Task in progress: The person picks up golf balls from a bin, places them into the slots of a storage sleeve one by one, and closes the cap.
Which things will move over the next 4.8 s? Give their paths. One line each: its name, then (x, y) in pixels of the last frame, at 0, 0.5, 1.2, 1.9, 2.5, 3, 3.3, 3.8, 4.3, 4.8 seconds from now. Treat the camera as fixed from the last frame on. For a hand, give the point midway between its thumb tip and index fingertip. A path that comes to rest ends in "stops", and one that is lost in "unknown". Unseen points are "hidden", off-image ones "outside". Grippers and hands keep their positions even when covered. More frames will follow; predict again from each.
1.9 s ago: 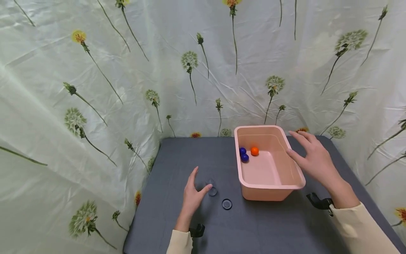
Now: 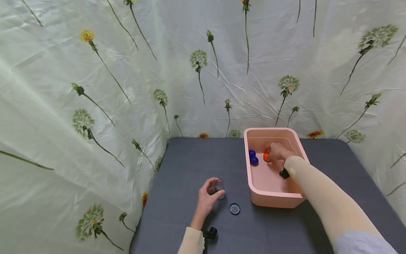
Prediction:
orange golf ball: (267, 157) (270, 161) (268, 160) (265, 157) (256, 163) (248, 171) (242, 175) (238, 178) (238, 180) (218, 193)
left hand: (220, 187) (221, 186) (220, 184) (220, 181) (223, 181) (225, 182) (228, 183) (230, 185) stops
right hand: (265, 158) (267, 164) (265, 162) (261, 158) (252, 165) (244, 172) (240, 177) (235, 179) stops

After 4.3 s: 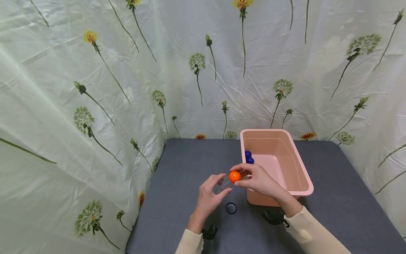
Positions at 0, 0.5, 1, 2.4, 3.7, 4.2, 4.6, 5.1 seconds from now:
orange golf ball: (235, 177) (215, 190) (215, 190) (212, 189) (209, 188) (210, 188) (211, 189) (213, 189)
left hand: (228, 185) (227, 184) (227, 184) (223, 183) (220, 182) (221, 182) (222, 182) (224, 183)
right hand: (231, 179) (232, 179) (235, 171) (246, 146) (249, 162) stops

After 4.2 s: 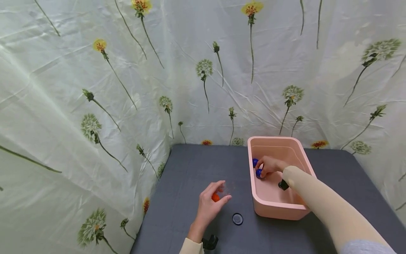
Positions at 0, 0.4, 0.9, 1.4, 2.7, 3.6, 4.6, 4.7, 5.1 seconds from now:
clear plastic storage sleeve: (223, 191) (224, 192) (226, 193) (227, 193) (230, 193) stops
blue golf ball: (259, 173) (260, 173) (260, 172) (261, 171) (257, 170) (243, 185) (237, 191) (228, 198) (227, 198)
left hand: (227, 192) (228, 192) (230, 193) (231, 193) (234, 193) stops
right hand: (258, 175) (258, 175) (257, 174) (258, 173) (254, 171) (242, 187) stops

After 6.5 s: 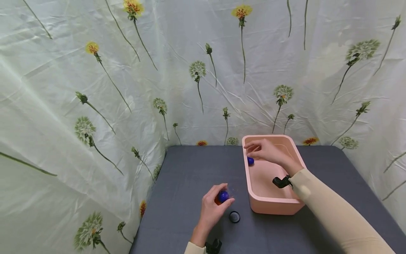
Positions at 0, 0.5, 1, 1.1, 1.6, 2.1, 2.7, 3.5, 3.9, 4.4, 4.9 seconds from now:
blue golf ball: (251, 162) (251, 162) (251, 162) (251, 162) (251, 164) (252, 168) (252, 169) (257, 162) (257, 161) (254, 166) (250, 178)
right hand: (245, 152) (248, 153) (252, 158) (252, 159) (250, 164) (249, 169) (251, 172) (254, 164) (253, 162) (249, 167) (245, 178)

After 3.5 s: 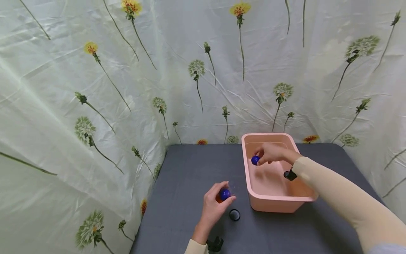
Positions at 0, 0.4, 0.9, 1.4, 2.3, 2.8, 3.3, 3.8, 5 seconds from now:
clear plastic storage sleeve: (226, 193) (228, 193) (230, 193) (229, 194) (228, 194) (224, 194) (213, 194) (205, 197) (208, 199)
orange golf ball: (219, 199) (221, 199) (222, 200) (222, 200) (220, 201) (218, 200) (206, 202) (200, 206) (203, 207)
blue golf ball: (225, 195) (227, 195) (228, 195) (228, 195) (226, 196) (222, 197) (211, 196) (204, 200) (207, 201)
blue golf ball: (256, 160) (255, 158) (250, 163) (247, 175) (233, 190) (229, 191) (216, 190) (208, 193) (212, 195)
left hand: (231, 191) (232, 192) (233, 192) (233, 192) (232, 194) (228, 193) (215, 193) (208, 196) (211, 198)
right hand: (253, 163) (252, 160) (248, 165) (244, 177) (236, 188) (234, 189) (230, 203) (228, 213) (231, 217)

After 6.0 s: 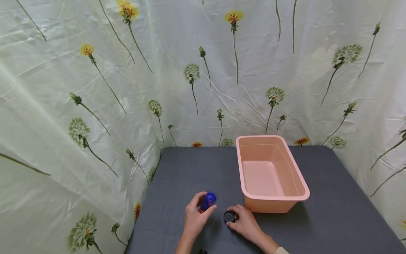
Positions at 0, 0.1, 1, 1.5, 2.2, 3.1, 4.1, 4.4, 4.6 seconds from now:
clear plastic storage sleeve: (207, 202) (207, 203) (207, 203) (209, 203) (216, 205) (219, 205) stops
orange golf ball: (202, 210) (201, 210) (201, 211) (202, 211) (209, 210) (212, 210) hidden hidden hidden
blue golf ball: (206, 205) (205, 205) (205, 206) (207, 206) (213, 207) (217, 207) stops
blue golf ball: (211, 198) (210, 198) (210, 199) (213, 199) (220, 201) (223, 203) stops
round black sleeve cap: (229, 217) (228, 216) (222, 206) (225, 202) (231, 200) stops
left hand: (210, 201) (210, 200) (210, 202) (212, 202) (220, 204) (225, 204) stops
right hand: (225, 219) (224, 218) (218, 209) (220, 204) (226, 203) (223, 203) stops

